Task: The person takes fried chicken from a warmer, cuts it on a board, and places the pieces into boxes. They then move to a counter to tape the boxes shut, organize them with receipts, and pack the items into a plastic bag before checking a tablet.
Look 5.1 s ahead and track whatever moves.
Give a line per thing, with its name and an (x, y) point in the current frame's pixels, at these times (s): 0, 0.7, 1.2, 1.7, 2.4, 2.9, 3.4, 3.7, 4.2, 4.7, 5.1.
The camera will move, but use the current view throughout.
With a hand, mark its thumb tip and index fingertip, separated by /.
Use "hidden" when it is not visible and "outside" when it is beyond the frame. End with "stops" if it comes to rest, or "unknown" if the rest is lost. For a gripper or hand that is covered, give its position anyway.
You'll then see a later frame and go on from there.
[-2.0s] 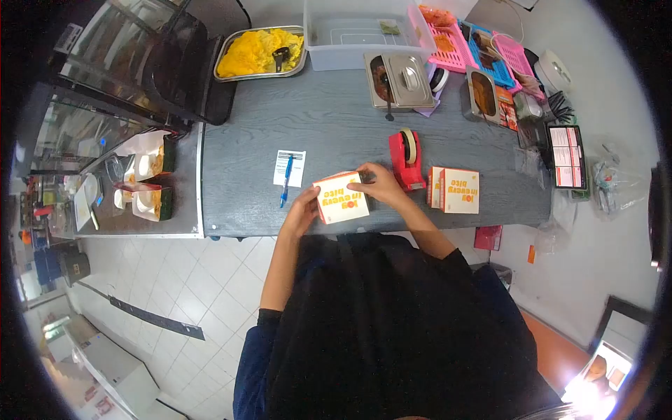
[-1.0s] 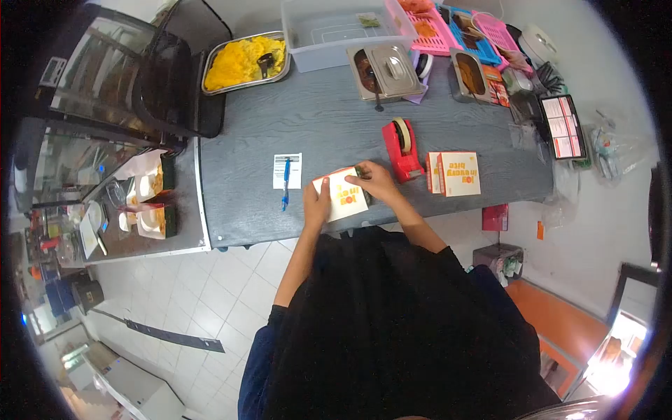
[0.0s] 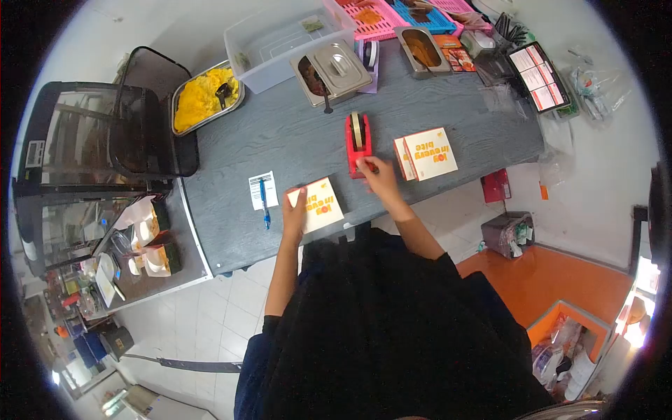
printed takeaway food box: (317, 206) (318, 242) (274, 265) (242, 242) (258, 217) (271, 201) (282, 202) (269, 203) (272, 199) (280, 192) (298, 198)
white paper receipt: (264, 190) (264, 190) (264, 190) (268, 167) (262, 212) (272, 196) (285, 200) (271, 200) (274, 197) (285, 188) (295, 198)
left hand: (303, 190)/(299, 190) (309, 213)/(312, 211) (265, 267)/(272, 237) (225, 226)/(239, 229) (238, 194)/(246, 187) (244, 179)/(255, 177) (263, 180)/(268, 178) (243, 182)/(262, 181) (245, 183)/(263, 181) (270, 207)/(256, 190) (263, 211)/(267, 193)
right hand: (358, 165)/(360, 169) (336, 202)/(338, 212) (289, 223)/(296, 215) (265, 171)/(271, 155) (358, 161)/(360, 166) (353, 180)/(348, 186) (319, 192)/(332, 198) (359, 160)/(361, 164) (346, 188)/(344, 194) (276, 216)/(284, 220) (306, 226)/(317, 220)

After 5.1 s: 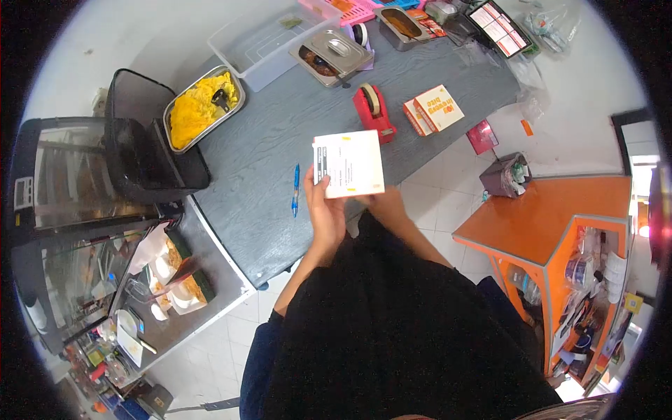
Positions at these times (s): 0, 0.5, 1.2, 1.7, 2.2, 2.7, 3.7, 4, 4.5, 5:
printed takeaway food box: (349, 165) (432, 175) (442, 101) stops
white paper receipt: (345, 165) (436, 172) (444, 99) stops
clear plastic carrier bag: hidden hidden hidden (537, 79) (540, 78) (580, 97) (547, 77) (519, 46) (464, 53) (471, 49)
left hand: (326, 179)/(321, 163) (407, 158)/(406, 154) (453, 63)/(433, 48) (542, 74)/(539, 67) (531, 79)/(521, 65) (565, 74)/(572, 81) (500, 81)/(503, 89) (486, 73)/(479, 68) (469, 62)/(466, 65) (478, 54)/(479, 58)
right hand: (358, 193)/(364, 186) (449, 158)/(439, 157) (520, 89)/(518, 83) (531, 78)/(529, 74) (539, 65)/(536, 66) (593, 101)/(591, 99) (565, 53)/(560, 56) (524, 13)/(521, 15) outside outside

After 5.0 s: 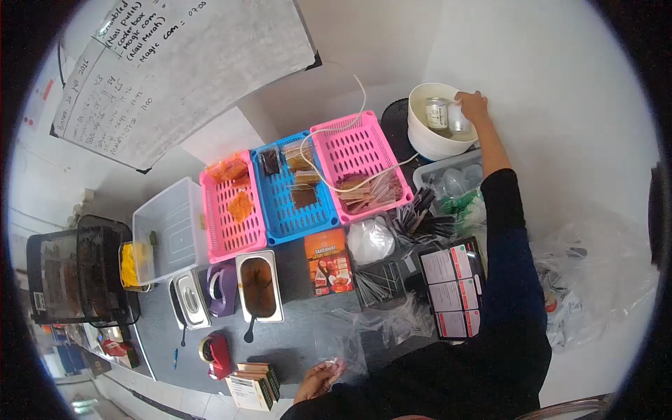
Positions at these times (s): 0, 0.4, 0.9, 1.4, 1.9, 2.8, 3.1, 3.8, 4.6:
clear plastic carrier bag: (341, 346) (346, 352) (340, 343) (330, 371) (314, 388) outside (340, 414) (351, 376) (346, 378)
left hand: (335, 364)/(335, 367) (335, 367)/(338, 366) (341, 370)/(341, 366) (319, 350)/(318, 364) (290, 382)/(282, 388) outside (283, 400)/(281, 403) (326, 377)/(331, 367) (350, 396)/(359, 386)
right hand: (463, 102)/(460, 100) (448, 103)/(449, 98) (429, 98)/(429, 99) (322, 377)/(338, 364) (349, 386)/(358, 370) outside (406, 419)/(403, 415) (371, 393)/(376, 380) (355, 392)/(363, 385)

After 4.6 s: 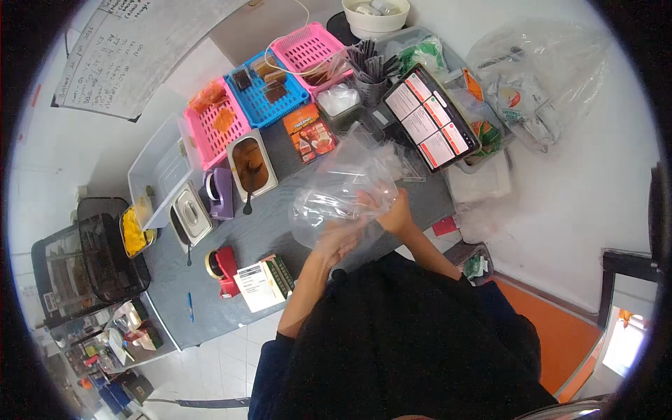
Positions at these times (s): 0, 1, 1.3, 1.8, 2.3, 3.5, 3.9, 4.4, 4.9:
clear plastic carrier bag: (344, 194) (345, 180) (325, 199) (308, 215) (302, 242) (285, 229) (329, 187) (328, 179) (326, 193)
white power cord with plug: (286, 37) (286, 37) (286, 37) (286, 37) (286, 37) (286, 37) (286, 37) (286, 37) (273, 46)
left hand: (357, 221)/(364, 216) (326, 202)/(322, 190) (353, 225)/(349, 213) (334, 230)/(336, 224) (333, 244)/(324, 240) (288, 240)/(285, 238) (277, 247)/(270, 241) (318, 203)/(308, 196) (319, 216)/(308, 213)
right hand: (357, 200)/(363, 193) (395, 169)/(396, 169) (357, 220)/(352, 213) (381, 261)/(351, 242) (338, 247)/(337, 247) (362, 223)/(368, 204) (384, 137)/(366, 120) (270, 8)/(273, 11) outside

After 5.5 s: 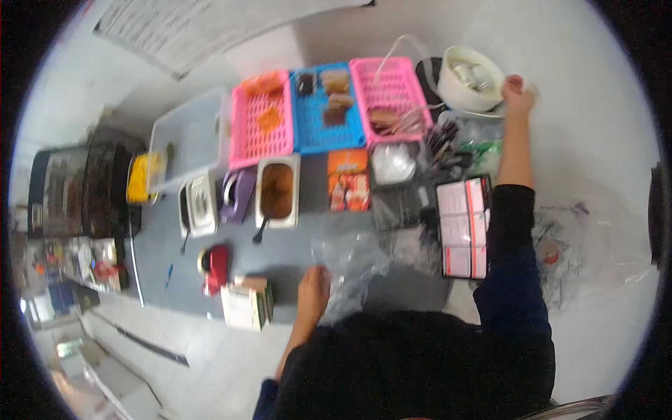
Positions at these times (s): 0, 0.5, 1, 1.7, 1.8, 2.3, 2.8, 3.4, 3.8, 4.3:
printed takeaway food box: (243, 307) (243, 307) (243, 307) (242, 306) (241, 305) (326, 297) stops
white paper receipt: (240, 307) (240, 307) (240, 307) (248, 296) (248, 294) (347, 271) (340, 259) stops
clear plastic carrier bag: (350, 268) (314, 287) (336, 281) (315, 297) (315, 297) (315, 297) (335, 294) (324, 326) (334, 297) (330, 296)
white power cord with plug: (404, 42) (373, 309) stops
left hand: (327, 275)/(323, 269) (256, 278)/(246, 267) (319, 284)/(320, 260) (223, 301)/(230, 297) (224, 299)/(238, 294) (313, 284)/(328, 276) (293, 287)/(286, 277) (326, 332)/(310, 302) (340, 376)/(365, 349) (345, 290)/(356, 274)
right hand: (530, 83)/(521, 80) (358, 277)/(350, 263) (370, 280)/(354, 265) (250, 311)/(270, 290) (241, 303)/(261, 292) (334, 296)/(337, 283) (382, 290)/(388, 290) (331, 332)/(333, 313) (319, 282)/(326, 265) (297, 304)/(302, 295)

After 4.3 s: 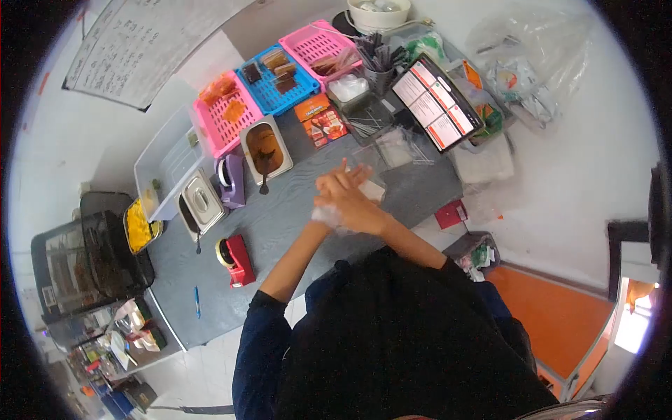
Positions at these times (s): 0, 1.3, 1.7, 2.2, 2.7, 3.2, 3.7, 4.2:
printed takeaway food box: (369, 189) (313, 229) (326, 214) (329, 220) (330, 222) (334, 223) (328, 217) (328, 217)
clear plastic carrier bag: (349, 197) (303, 229) (323, 217) (332, 226) (333, 227) (333, 226) (321, 211) (325, 213)
thin white cable tie: hidden hidden (365, 106) (365, 109) (328, 199) (326, 209) (324, 219) (343, 217)
left hand: (361, 193)/(363, 170) (292, 224)/(306, 235) (324, 226)/(325, 221) (315, 229)/(321, 219) (316, 225)/(321, 214) (317, 222)/(320, 209) (318, 210)/(314, 204) (334, 226)/(335, 220)
right hand: (322, 213)/(321, 196) (365, 121)/(365, 119) (373, 104)/(373, 104) (370, 108)/(371, 104) (333, 202)/(334, 200) (335, 209)/(332, 206) (334, 228)/(332, 224) (348, 217)/(346, 213)

